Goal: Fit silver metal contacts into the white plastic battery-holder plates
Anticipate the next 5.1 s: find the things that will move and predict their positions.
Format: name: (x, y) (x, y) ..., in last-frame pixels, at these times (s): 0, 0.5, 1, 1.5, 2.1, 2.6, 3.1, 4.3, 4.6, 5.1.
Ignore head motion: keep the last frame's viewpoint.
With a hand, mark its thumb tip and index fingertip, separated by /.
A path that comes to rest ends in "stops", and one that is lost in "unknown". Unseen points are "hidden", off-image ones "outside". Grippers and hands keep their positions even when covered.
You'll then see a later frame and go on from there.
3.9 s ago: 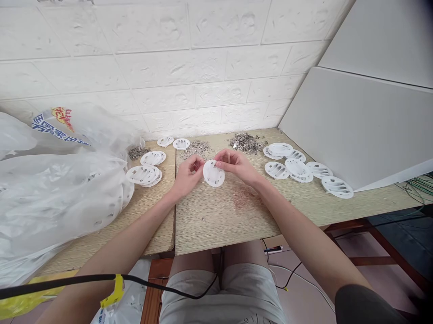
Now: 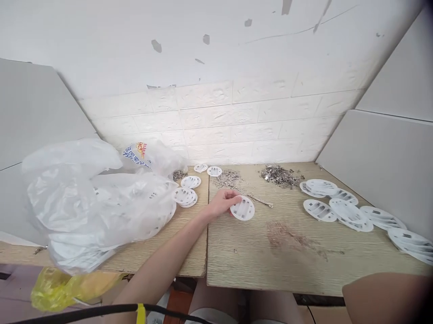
white plastic battery-holder plate: (242, 208) (200, 176) (194, 179) (190, 181) stops
white plastic battery-holder plate: (321, 186) (321, 186) (313, 184) (308, 183) (297, 171) (239, 194) (233, 194) (234, 196) (230, 191) (232, 191)
left hand: (245, 198)/(243, 201) (195, 169)/(195, 169) (186, 177)/(187, 172) (192, 177)/(187, 171) (198, 175)/(190, 163) (246, 196)/(241, 182) (239, 194)/(235, 187) (237, 194)/(237, 190) (236, 192)/(231, 185) (237, 193)/(231, 183)

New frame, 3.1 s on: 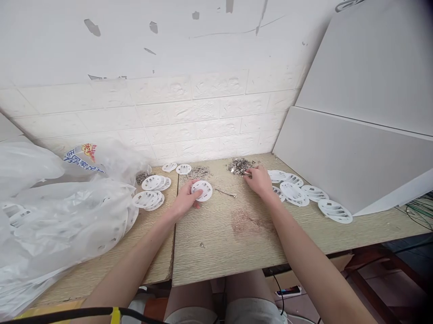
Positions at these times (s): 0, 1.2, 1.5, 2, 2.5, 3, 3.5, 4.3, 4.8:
white plastic battery-holder plate: (202, 191) (203, 192) (198, 189) (200, 188) (201, 188) (201, 188) (202, 189) (202, 191) (220, 175)
right hand: (247, 175)/(246, 174) (246, 170)/(241, 168) (232, 176)/(230, 171) (225, 176)/(223, 174) (221, 181)/(222, 178) (225, 179)/(226, 182) (227, 182)/(229, 187) (211, 187)/(208, 180) (221, 173)/(222, 177)

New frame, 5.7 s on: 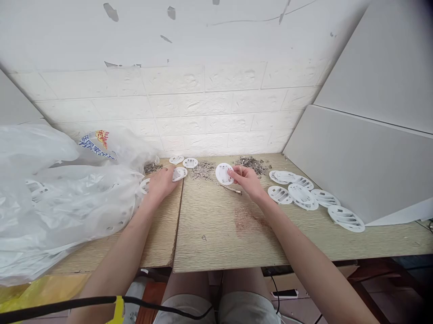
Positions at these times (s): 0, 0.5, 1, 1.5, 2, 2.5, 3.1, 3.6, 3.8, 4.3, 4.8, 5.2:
white plastic battery-holder plate: (225, 174) (222, 177) (221, 178) (223, 177) (216, 178) (217, 177) (218, 180) (215, 181) hidden hidden hidden hidden
stack of white plastic plates: (179, 174) (180, 174) (181, 175) (203, 177) (207, 182) (192, 172) (202, 178) (208, 184) (210, 184) (231, 166) (237, 164) (236, 164)
left hand: (178, 179)/(175, 169) (183, 179)/(181, 170) (185, 180)/(182, 168) (210, 183)/(208, 167) (216, 188)/(214, 171) (200, 168)/(194, 158) (213, 182)/(202, 162) (216, 188)/(214, 170) (218, 193)/(215, 168) (195, 181)/(188, 166) (182, 181)/(174, 181) (173, 180)/(174, 183)
right hand: (227, 171)/(230, 177) (223, 173)/(228, 179) (223, 174)/(231, 181) (225, 172)/(234, 179) (220, 173)/(222, 180) (219, 175)/(228, 176) (217, 175)/(224, 178) (212, 182)/(214, 177) (206, 189)/(213, 174) (229, 167)/(234, 165) (234, 164)/(238, 164) (233, 166)/(238, 166)

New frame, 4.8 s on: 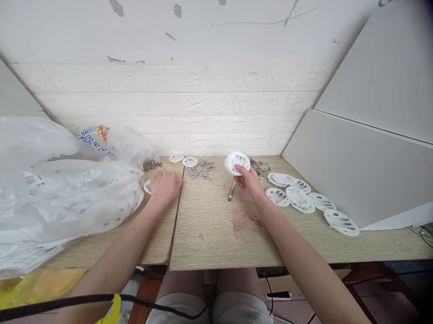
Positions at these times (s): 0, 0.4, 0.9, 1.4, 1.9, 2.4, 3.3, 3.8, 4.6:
thin metal hand tool: (232, 190) (232, 191) (231, 193) (227, 197) (220, 201) (223, 198) (227, 195) (230, 191) (229, 191)
stack of white plastic plates: (237, 164) (236, 164) (228, 169) (214, 181) (212, 183) (218, 180) (235, 164) (240, 164) (240, 164)
stack of white plastic plates: (148, 186) (148, 186) (189, 187) (198, 186) (199, 189) (201, 188) (210, 182) (214, 180) (214, 184)
left hand: (181, 180)/(173, 179) (172, 178)/(173, 181) (190, 170)/(197, 171) (192, 172)/(198, 174) (193, 178)/(196, 180) (190, 181)/(196, 176) (204, 178)/(198, 178) (209, 179)/(205, 182) (210, 183)/(208, 178)
right hand: (234, 165)/(237, 165) (233, 166)/(237, 166) (225, 171)/(226, 169) (212, 184)/(212, 180) (210, 188)/(209, 183) (214, 183)/(213, 177) (232, 166)/(232, 169) (235, 163)/(234, 164) (239, 161)/(235, 164)

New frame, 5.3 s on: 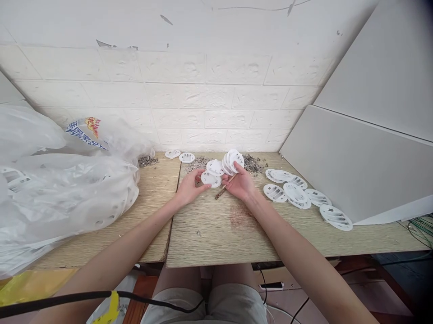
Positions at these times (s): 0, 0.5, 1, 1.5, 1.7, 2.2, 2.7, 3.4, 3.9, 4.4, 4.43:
thin metal hand tool: (225, 188) (221, 190) (222, 189) (221, 190) (222, 190) (215, 197) hidden hidden hidden (219, 193) (219, 193)
stack of white plastic plates: (233, 163) (230, 164) (230, 162) (231, 162) (235, 158) (216, 179) (212, 189) (210, 197) (214, 187) (222, 164) (222, 164)
stack of white plastic plates: (211, 178) (211, 178) (210, 174) (210, 172) (209, 173) (206, 182) (203, 178) (199, 182) (200, 180) (203, 175) (203, 175)
left hand: (211, 185)/(207, 171) (212, 186)/(205, 165) (209, 175)/(210, 166) (209, 173)/(211, 164) (206, 169)/(210, 163) (204, 166)/(208, 167) (197, 161)/(210, 170) (195, 161)/(208, 179) (205, 179)/(208, 174) (209, 173)/(208, 160) (210, 174)/(208, 160)
right hand: (231, 160)/(228, 164) (229, 161)/(224, 164) (230, 160)/(225, 164) (231, 160)/(225, 164) (235, 157)/(229, 162) (213, 191)/(216, 172) (210, 198)/(207, 179) (209, 206)/(202, 187) (216, 193)/(210, 178) (221, 168)/(219, 166) (220, 168)/(219, 166)

